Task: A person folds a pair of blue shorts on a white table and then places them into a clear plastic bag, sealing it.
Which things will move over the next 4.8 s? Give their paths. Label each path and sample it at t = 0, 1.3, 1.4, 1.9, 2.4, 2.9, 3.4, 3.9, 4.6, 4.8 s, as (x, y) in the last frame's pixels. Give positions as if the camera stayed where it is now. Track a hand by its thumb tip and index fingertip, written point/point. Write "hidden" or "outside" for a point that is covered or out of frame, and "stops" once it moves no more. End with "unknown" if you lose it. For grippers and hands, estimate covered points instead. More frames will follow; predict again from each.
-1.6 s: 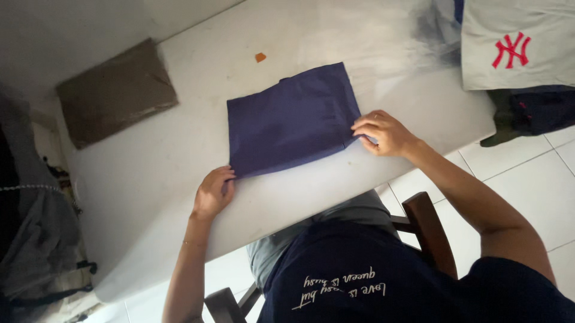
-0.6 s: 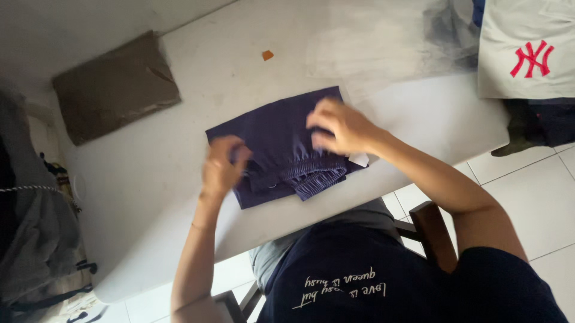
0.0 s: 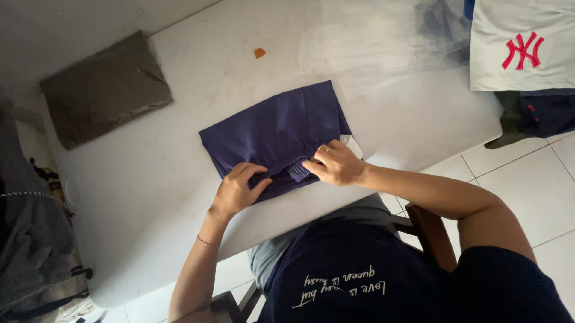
left hand: (271, 179)/(267, 170) (299, 164)/(293, 136) (301, 166)/(291, 137) (328, 165)/(326, 151) (297, 151)/(291, 143) (298, 153)/(290, 147) (310, 157)/(303, 147) (329, 174)/(329, 156) (245, 134)/(225, 115) (246, 136)/(223, 120)
right hand: (312, 161)/(306, 165) (321, 179)/(304, 158) (336, 166)/(326, 151) (357, 157)/(356, 147) (336, 150)/(340, 147) (335, 104)/(338, 95) (326, 115)/(329, 111) (292, 128)/(297, 104) (279, 130)/(289, 97) (286, 133)/(295, 100)

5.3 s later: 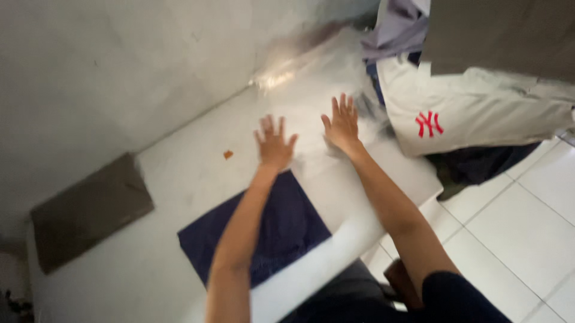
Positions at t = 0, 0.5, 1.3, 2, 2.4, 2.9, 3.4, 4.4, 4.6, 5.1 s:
clear plastic bag: (314, 103) (318, 104) (312, 109) (296, 107) (266, 176) (238, 195) (222, 202) (215, 232) (201, 228) (120, 219)
left hand: (296, 136)/(281, 118) (315, 126)/(305, 115) (284, 128)/(284, 121) (255, 121)/(259, 115) (235, 183)/(238, 181) (185, 210)/(197, 211) (188, 244)/(159, 234) (153, 312)/(154, 308) (115, 313)/(115, 316) outside
right hand: (322, 116)/(334, 99) (326, 121)/(332, 110) (304, 125)/(305, 107) (329, 113)/(332, 104) (308, 120)/(304, 121) (274, 126)/(264, 149) (268, 172)/(267, 165) (265, 190)/(257, 186) (273, 191)/(249, 176) (245, 200)/(246, 202)

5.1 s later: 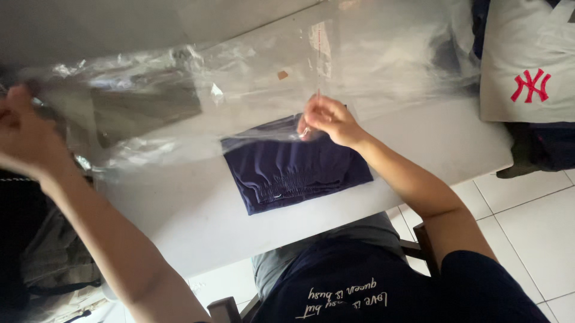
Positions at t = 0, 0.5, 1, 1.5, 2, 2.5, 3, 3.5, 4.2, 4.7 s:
navy blue shorts: (296, 160) (296, 160) (296, 160) (296, 160) (301, 160) (322, 138) (310, 142) (298, 147) (355, 97) (336, 105)
clear plastic bag: (184, 108) (244, 149) (249, 162) (247, 163) (238, 163) (229, 167) (222, 171) (212, 168) (239, 172) (233, 174)
left hand: (15, 88)/(32, 112) (188, 112)/(176, 109) (287, 160)/(275, 142) (294, 162)/(291, 142) (297, 176)/(294, 148) (283, 174)/(285, 151) (282, 155)/(276, 153) (245, 148)/(240, 143) (294, 167)/(297, 146) (284, 164)/(279, 166)
right hand: (307, 119)/(307, 122) (297, 120)/(298, 119) (305, 129)/(310, 122) (329, 131)/(350, 120) (322, 148)/(338, 136) (353, 110)/(365, 92) (324, 125)/(320, 126) (275, 173)/(288, 155) (373, 97)/(363, 93) (349, 107)/(360, 102)

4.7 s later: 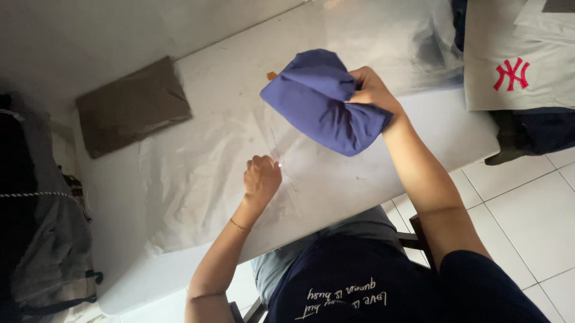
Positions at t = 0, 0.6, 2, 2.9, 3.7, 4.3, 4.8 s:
navy blue shorts: (323, 102) (295, 125) (269, 159) (256, 169) (258, 146) (257, 152) (263, 180)
clear plastic bag: (225, 178) (246, 169) (225, 159) (226, 183) (234, 178) (254, 170) (259, 174)
left hand: (275, 164)/(271, 167) (284, 155)/(283, 146) (289, 154)/(295, 155) (308, 166)/(300, 164) (339, 192)/(324, 174) (358, 196)/(343, 170) (232, 139)/(225, 127)
right hand: (336, 104)/(347, 98) (306, 129)/(312, 122) (278, 142)/(270, 141) (265, 158)/(256, 147) (253, 122)/(246, 131) (264, 144)/(246, 143) (248, 181)/(248, 175)

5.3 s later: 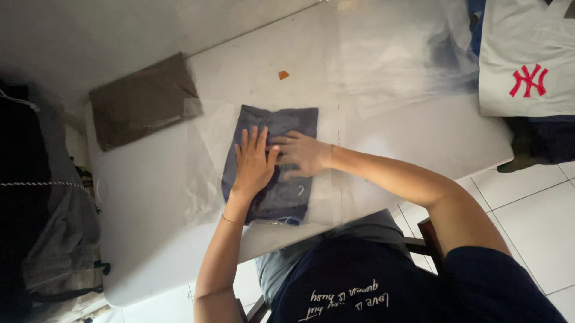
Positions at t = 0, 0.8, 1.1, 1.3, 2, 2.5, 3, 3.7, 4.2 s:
navy blue shorts: (270, 164) (279, 142) (284, 149) (281, 150) (247, 136) (244, 136) (273, 145) (272, 147) (268, 149)
clear plastic bag: (268, 164) (279, 147) (286, 151) (285, 154) (274, 152) (268, 148) (301, 159) (299, 160) (296, 161)
left hand: (278, 147)/(266, 129) (330, 186)/(322, 157) (366, 211)/(357, 187) (363, 218)/(351, 183) (368, 230)/(358, 194) (305, 157)/(305, 145) (249, 135)/(233, 128) (209, 155)/(221, 158) (203, 150)/(225, 162)
right hand: (282, 179)/(277, 163) (313, 165)/(306, 134) (314, 180)/(297, 153) (306, 174)/(286, 151) (267, 152)/(251, 132) (280, 155)/(262, 139) (268, 186)/(257, 170) (251, 198)/(237, 183) (242, 202)/(243, 192)

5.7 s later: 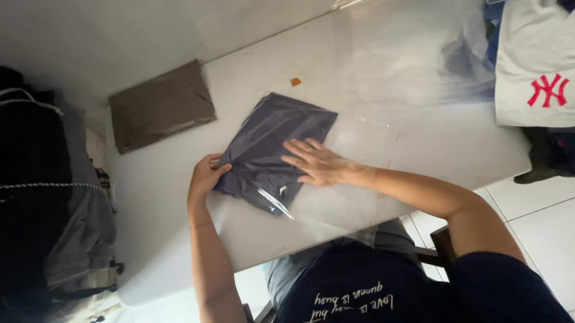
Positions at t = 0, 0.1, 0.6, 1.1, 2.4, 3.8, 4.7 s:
navy blue shorts: (274, 151) (273, 150) (271, 150) (272, 150) (291, 171) stops
clear plastic bag: (304, 167) (302, 166) (300, 167) (302, 164) (324, 166) stops
left hand: (234, 165)/(223, 156) (227, 159)/(216, 150) (336, 130)/(337, 112) (348, 119)/(347, 117) (268, 126)/(258, 126) (254, 131)/(244, 118) (243, 130)/(242, 124)
right hand: (298, 178)/(283, 155) (308, 166)/(299, 139) (320, 145)/(324, 133) (322, 151)/(317, 137) (329, 138)/(326, 122) (318, 137)/(316, 118) (320, 137)/(314, 116)

